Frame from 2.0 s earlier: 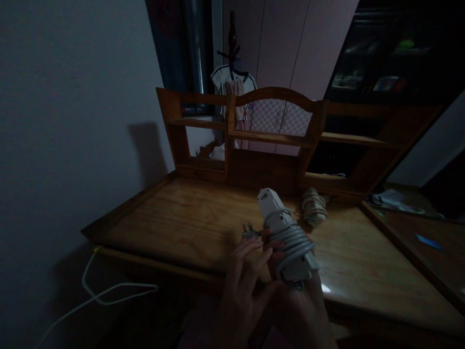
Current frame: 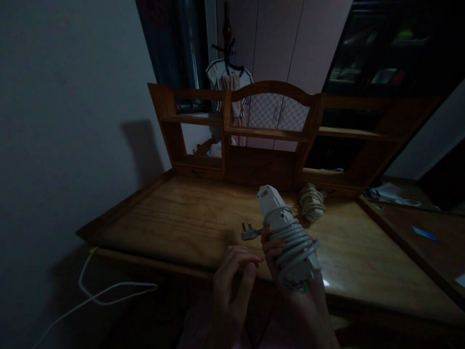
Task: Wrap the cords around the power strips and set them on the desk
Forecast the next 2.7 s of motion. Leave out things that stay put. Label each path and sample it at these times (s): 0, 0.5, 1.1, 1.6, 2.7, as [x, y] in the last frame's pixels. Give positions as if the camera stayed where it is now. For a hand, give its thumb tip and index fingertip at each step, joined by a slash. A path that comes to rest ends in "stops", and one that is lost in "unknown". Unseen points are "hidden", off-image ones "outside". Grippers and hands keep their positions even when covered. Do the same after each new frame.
white power strip with grey cord: [288, 238] [297, 239] [395, 227] [408, 215] [354, 204]
left hand: [252, 265]/[261, 269] [246, 258]/[252, 255] [271, 249]/[279, 250] [432, 237]/[397, 218] [357, 207]/[347, 206]
right hand: [297, 233]/[276, 226] [312, 237]/[289, 235] [396, 235]/[416, 222] [404, 237]/[431, 215] [354, 203]/[359, 205]

